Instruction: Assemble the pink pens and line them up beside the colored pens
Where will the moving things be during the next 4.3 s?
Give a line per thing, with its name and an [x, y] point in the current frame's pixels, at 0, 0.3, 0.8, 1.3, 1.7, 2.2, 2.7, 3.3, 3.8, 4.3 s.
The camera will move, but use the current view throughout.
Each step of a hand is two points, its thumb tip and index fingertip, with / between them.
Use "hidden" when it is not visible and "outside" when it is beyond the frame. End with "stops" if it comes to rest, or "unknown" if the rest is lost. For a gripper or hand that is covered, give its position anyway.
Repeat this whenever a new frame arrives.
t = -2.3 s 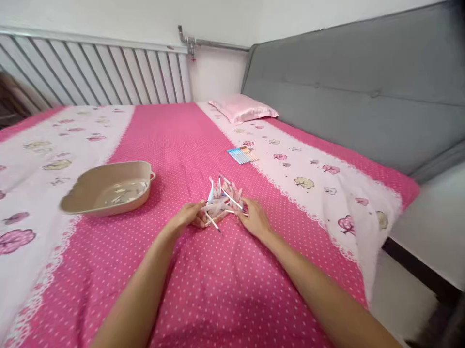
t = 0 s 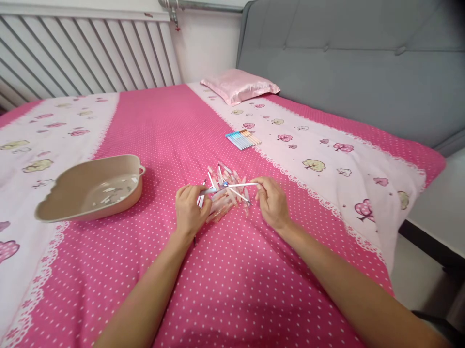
light blue pen barrel: [206, 191] [207, 191] [215, 194] [227, 197] [171, 183] [201, 202] [204, 204] [199, 199] [195, 195] [205, 200]
white pen refill: [242, 185] [241, 186] [240, 187] [237, 194] hidden hidden hidden hidden hidden hidden
blue pen grip tip: hidden hidden hidden hidden hidden hidden [219, 191] [217, 192] [215, 194] [228, 203]
left hand: [205, 196]/[208, 192] [206, 196]/[209, 194] [212, 200]/[216, 196] [223, 204]/[226, 199] [172, 189]/[175, 192] [213, 210]/[210, 210] [217, 215]/[216, 212] unknown
right hand: [259, 184]/[251, 183] [257, 186]/[249, 184] [257, 186]/[248, 184] [244, 199]/[233, 176] [249, 198]/[252, 176] [240, 206]/[237, 188] [232, 216]/[227, 207] [232, 218]/[226, 201] [233, 218]/[227, 206] [234, 205]/[226, 197]

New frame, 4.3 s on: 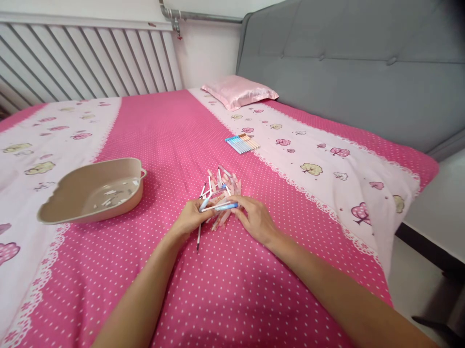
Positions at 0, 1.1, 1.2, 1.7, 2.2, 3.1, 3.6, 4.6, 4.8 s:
light blue pen barrel: [205, 203] [219, 195] [220, 195] [223, 196] [224, 197] [225, 198] [226, 200] stops
blue pen grip tip: [227, 206] [244, 190] [243, 191] [239, 194] [240, 195] [240, 196] [241, 198] stops
left hand: [219, 211]/[216, 214] [213, 201]/[216, 196] [213, 202]/[216, 196] [216, 202]/[219, 197] [217, 203]/[220, 198] [217, 203]/[221, 197] [221, 206]/[223, 198] [223, 207]/[221, 204] [222, 207]/[220, 205]
right hand: [233, 208]/[226, 200] [250, 191]/[244, 188] [249, 192]/[243, 189] [246, 195]/[239, 191] [245, 195]/[238, 192] [243, 198]/[237, 194] [239, 200]/[236, 195] [237, 204]/[233, 201] [235, 203]/[233, 202]

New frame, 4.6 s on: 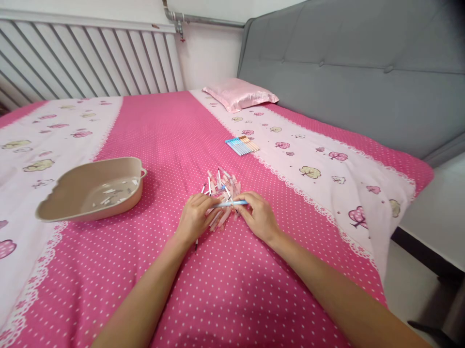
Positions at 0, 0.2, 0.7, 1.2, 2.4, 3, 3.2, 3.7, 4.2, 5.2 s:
light blue pen barrel: [225, 204] [224, 204] [226, 207] [226, 208] [224, 207] [224, 209] [225, 208] [225, 209] [225, 210] [213, 194]
blue pen grip tip: [240, 202] [240, 203] [240, 206] [238, 206] [238, 206] [233, 208] [235, 207] [236, 209] [233, 210] [226, 189]
left hand: [222, 208]/[221, 205] [221, 208]/[220, 205] [224, 211]/[225, 208] [224, 212]/[225, 211] [224, 212]/[224, 209] [223, 212]/[222, 209] [224, 212]/[223, 208] [224, 212]/[223, 209] [224, 212]/[216, 216] [207, 200]/[207, 198]
right hand: [236, 205]/[233, 202] [235, 205]/[233, 204] [234, 209]/[231, 206] [236, 209]/[231, 206] [234, 210]/[233, 208] [232, 208]/[231, 208] [229, 214]/[229, 204] [230, 212]/[230, 209] [228, 212]/[229, 212] [236, 207]/[238, 191]

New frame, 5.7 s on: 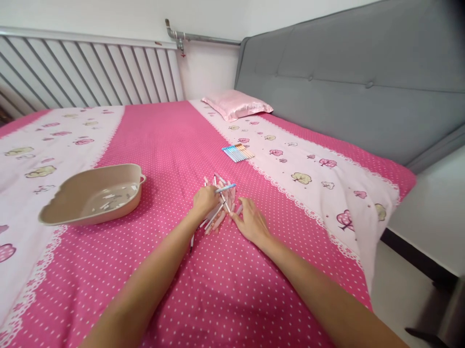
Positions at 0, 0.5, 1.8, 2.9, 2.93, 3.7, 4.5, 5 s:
light blue pen barrel: [220, 189] [214, 184] [202, 202] [218, 201] [218, 202] [220, 203] [221, 207] [222, 208]
blue pen grip tip: [230, 186] [223, 177] [208, 194] [227, 198] [227, 198] hidden hidden hidden
blue pen cap: hidden hidden [228, 205] [237, 195] stops
left hand: [217, 194]/[217, 196] [217, 193]/[214, 192] [210, 207]/[211, 205] [208, 208]/[211, 203] [208, 208]/[211, 203] [213, 210]/[217, 205] [219, 213]/[218, 212] [219, 214]/[218, 213]
right hand: [233, 212]/[238, 199] [233, 213]/[237, 201] [229, 209]/[226, 203] [240, 198]/[238, 191] [240, 198]/[238, 191] [236, 202]/[233, 190] [239, 201]/[239, 185] [238, 200]/[235, 190]

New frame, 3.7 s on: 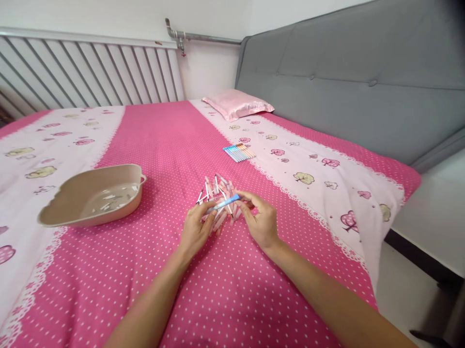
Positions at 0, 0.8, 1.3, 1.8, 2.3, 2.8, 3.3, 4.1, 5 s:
light blue pen barrel: [222, 204] [223, 208] [223, 209] [222, 206] [203, 200] [205, 206] [206, 208] [210, 201] [220, 160]
blue pen cap: [235, 197] [236, 196] [237, 197] [235, 194] [196, 184] [191, 187] [189, 188] [194, 179] [212, 148]
left hand: [215, 211]/[218, 205] [221, 214]/[220, 213] [221, 215]/[220, 214] [221, 214]/[219, 213] [214, 207]/[204, 207] [216, 209]/[205, 207] [190, 197]/[190, 192] [216, 207]/[211, 207] [219, 154]/[218, 157]
right hand: [239, 203]/[235, 191] [241, 201]/[241, 185] [240, 201]/[237, 191] [239, 202]/[238, 187] [220, 226]/[219, 217] [216, 231]/[215, 225] [217, 230]/[218, 226] [219, 224]/[218, 218] [273, 197]/[283, 190]

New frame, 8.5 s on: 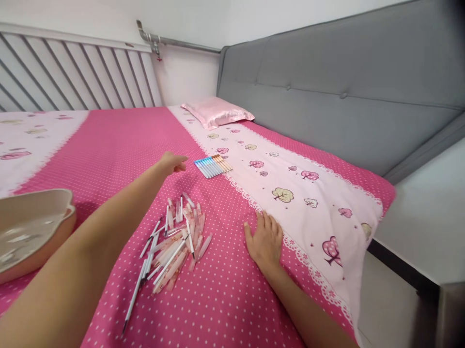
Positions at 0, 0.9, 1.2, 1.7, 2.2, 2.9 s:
pile of pink pen parts: [178, 242] [178, 242] [180, 241] [173, 255] [170, 250] [178, 255]
right hand: [249, 224]/[258, 213] [231, 217]/[244, 208] [187, 214]/[199, 201] [165, 235]/[153, 229] [167, 274]/[145, 294] [197, 250]/[202, 222]

